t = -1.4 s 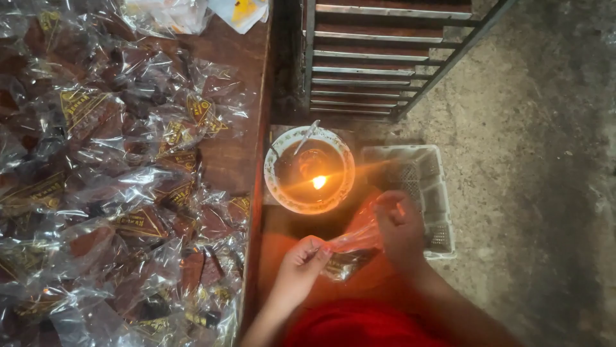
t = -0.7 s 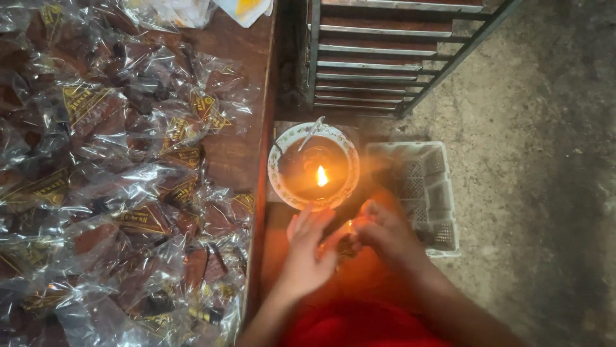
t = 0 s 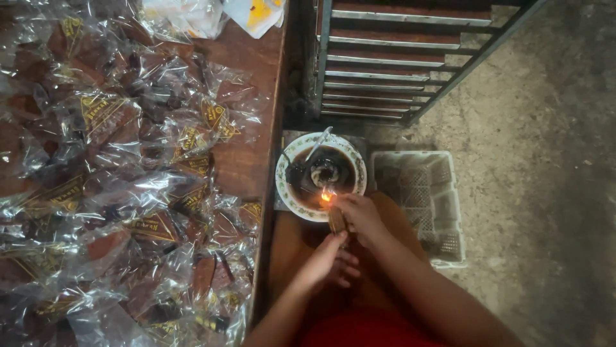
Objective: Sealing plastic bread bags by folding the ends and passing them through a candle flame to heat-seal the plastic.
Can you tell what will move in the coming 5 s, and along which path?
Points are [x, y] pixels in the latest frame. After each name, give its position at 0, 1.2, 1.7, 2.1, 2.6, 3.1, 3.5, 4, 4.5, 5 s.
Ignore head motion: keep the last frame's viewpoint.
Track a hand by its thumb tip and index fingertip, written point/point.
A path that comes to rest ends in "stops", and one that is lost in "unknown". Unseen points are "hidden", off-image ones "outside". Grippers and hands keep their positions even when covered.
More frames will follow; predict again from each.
triangular bread in clear bag: [223, 218] [223, 218] [219, 220] [221, 233] [317, 253] [341, 251] [334, 252] [331, 236] [432, 232] hidden
triangular bread in clear bag: [152, 227] [152, 227] [152, 227] [152, 227] [152, 227] [152, 227] [152, 227] [152, 227] [152, 227] [317, 243]
left hand: [344, 231]/[350, 242] [286, 287]/[282, 285] [224, 254]/[231, 232] [205, 242]/[201, 246] [293, 247]/[296, 249] [355, 282]/[343, 232] [343, 249]/[337, 252] [346, 246]/[328, 226] [218, 242]/[187, 236] [307, 269]/[306, 236]
right hand: [331, 203]/[332, 204] [413, 268]/[425, 274] [369, 279]/[372, 282] [349, 266]/[346, 275] [378, 237]/[364, 219] [360, 245]/[355, 256] [337, 247]/[338, 243] [332, 221]/[344, 224] [433, 213]/[432, 218] [346, 271]/[336, 266]

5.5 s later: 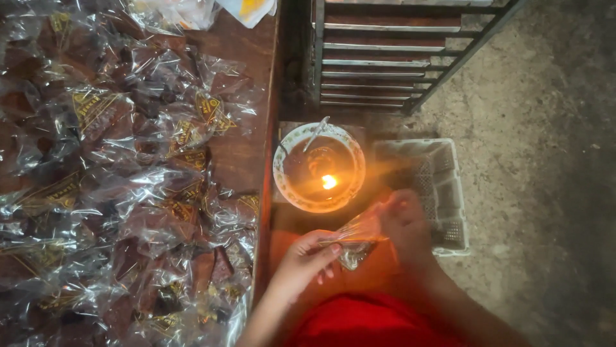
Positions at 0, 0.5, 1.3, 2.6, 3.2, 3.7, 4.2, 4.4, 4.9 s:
triangular bread in clear bag: [355, 243] [335, 231] [341, 212] hidden hidden hidden hidden hidden hidden
triangular bread in clear bag: [246, 205] [246, 205] [246, 205] [285, 226] [355, 245] [339, 226] [336, 234] [338, 215] [349, 242]
left hand: [338, 250]/[341, 241] [319, 243]/[319, 243] [353, 230]/[358, 233] [273, 258]/[299, 244] [337, 252]/[337, 254] [319, 232]/[322, 222] [340, 238]/[351, 225] [356, 228]/[339, 215] [337, 251]/[338, 217]
right hand: [379, 208]/[390, 206] [359, 235]/[371, 242] [332, 201]/[338, 205] [337, 276]/[323, 211] [380, 201]/[386, 197] [365, 231]/[370, 240] [334, 225]/[337, 233] [335, 198]/[335, 201] [344, 239]/[344, 234]

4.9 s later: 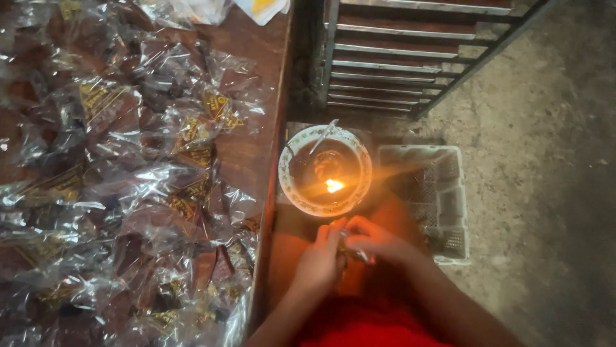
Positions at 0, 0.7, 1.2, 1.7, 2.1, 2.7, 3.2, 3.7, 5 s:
triangular bread in clear bag: [232, 211] [265, 206] [346, 253] [343, 240] [347, 230] [343, 223] [406, 223] hidden hidden
triangular bread in clear bag: hidden hidden hidden hidden hidden hidden hidden [232, 248] [339, 258]
left hand: [340, 255]/[342, 221] [242, 213]/[244, 214] [329, 257]/[335, 232] [320, 246]/[323, 240] [338, 250]/[338, 228] [350, 238]/[348, 239] [250, 216]/[246, 205] [217, 257]/[221, 249] [317, 234]/[324, 229]
right hand: [347, 243]/[347, 238] [405, 224]/[396, 220] [357, 244]/[360, 247] [364, 240]/[366, 239] [372, 214]/[372, 216] [335, 204]/[343, 213] [407, 222]/[415, 227] [379, 246]/[374, 238] [374, 242]/[374, 258]

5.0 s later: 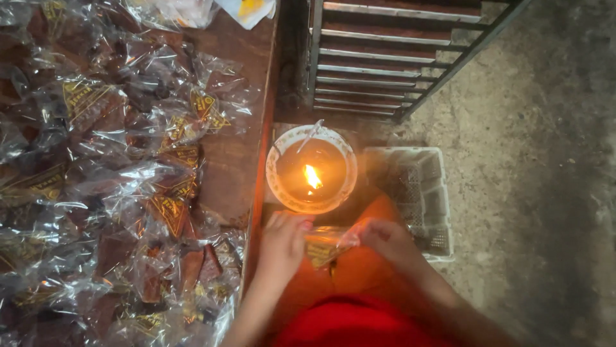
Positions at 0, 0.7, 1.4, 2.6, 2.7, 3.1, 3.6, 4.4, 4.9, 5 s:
triangular bread in clear bag: [325, 247] [333, 218] [378, 218] hidden hidden hidden hidden hidden hidden hidden
triangular bread in clear bag: [169, 211] [169, 211] [169, 211] [324, 237] [327, 241] [334, 246] [332, 229] [323, 225] [353, 226] [395, 210]
left hand: [304, 224]/[311, 220] [341, 231]/[349, 238] [299, 230]/[301, 224] [324, 249]/[296, 206] [315, 239]/[322, 224] [313, 247]/[314, 251] [333, 245]/[330, 224] [343, 241]/[328, 218] [296, 253]/[322, 209] [268, 234]/[271, 205]
right hand: [359, 230]/[359, 245] [327, 200]/[330, 202] [384, 210]/[391, 212] [335, 235]/[330, 229] [336, 242]/[330, 234] [362, 239]/[353, 214] [342, 229]/[337, 235] [316, 212]/[325, 201] [362, 244]/[360, 223] [396, 225]/[400, 205]

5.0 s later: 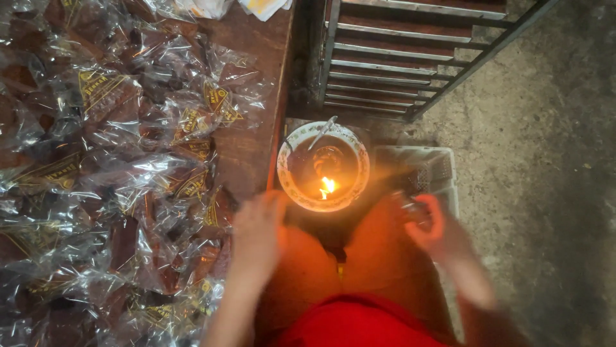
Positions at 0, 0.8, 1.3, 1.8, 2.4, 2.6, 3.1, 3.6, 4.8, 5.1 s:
triangular bread in clear bag: [220, 209] [352, 248] [345, 244] [345, 243] [346, 237] [348, 223] [337, 233] [435, 203] hidden hidden
triangular bread in clear bag: [192, 184] [192, 184] [192, 184] [192, 184] [192, 184] [192, 184] [192, 184] [192, 183] [368, 245] [355, 232]
left hand: [280, 229]/[284, 201] [348, 249]/[336, 209] [340, 256]/[338, 256] [330, 241]/[324, 249] [357, 244]/[357, 230] [355, 242]/[360, 231] [337, 242]/[331, 212] [230, 180]/[212, 175] [342, 235]/[345, 237] [339, 239]/[336, 245]
right hand: [410, 226]/[415, 206] [354, 245]/[356, 253] [372, 261]/[373, 223] [377, 267]/[380, 217] [355, 229]/[353, 217] [341, 206]/[355, 233] [344, 230]/[356, 214] [430, 216]/[444, 198] [410, 212]/[425, 216] [372, 235]/[379, 238]

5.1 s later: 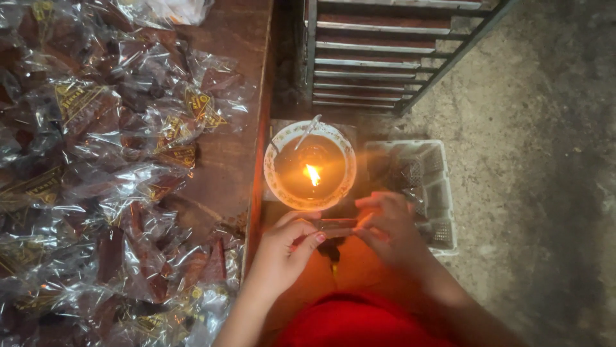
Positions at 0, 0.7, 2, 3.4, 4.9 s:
triangular bread in clear bag: [179, 156] [179, 156] [166, 137] [357, 241] [327, 214]
left hand: [320, 236]/[318, 243] [340, 237]/[341, 232] [193, 126]/[166, 129] [336, 244]/[337, 244] [339, 231]/[336, 231]
right hand: [355, 231]/[362, 234] [321, 214]/[324, 221] [404, 211]/[396, 212] [386, 205]/[401, 207] [318, 191]/[326, 203]

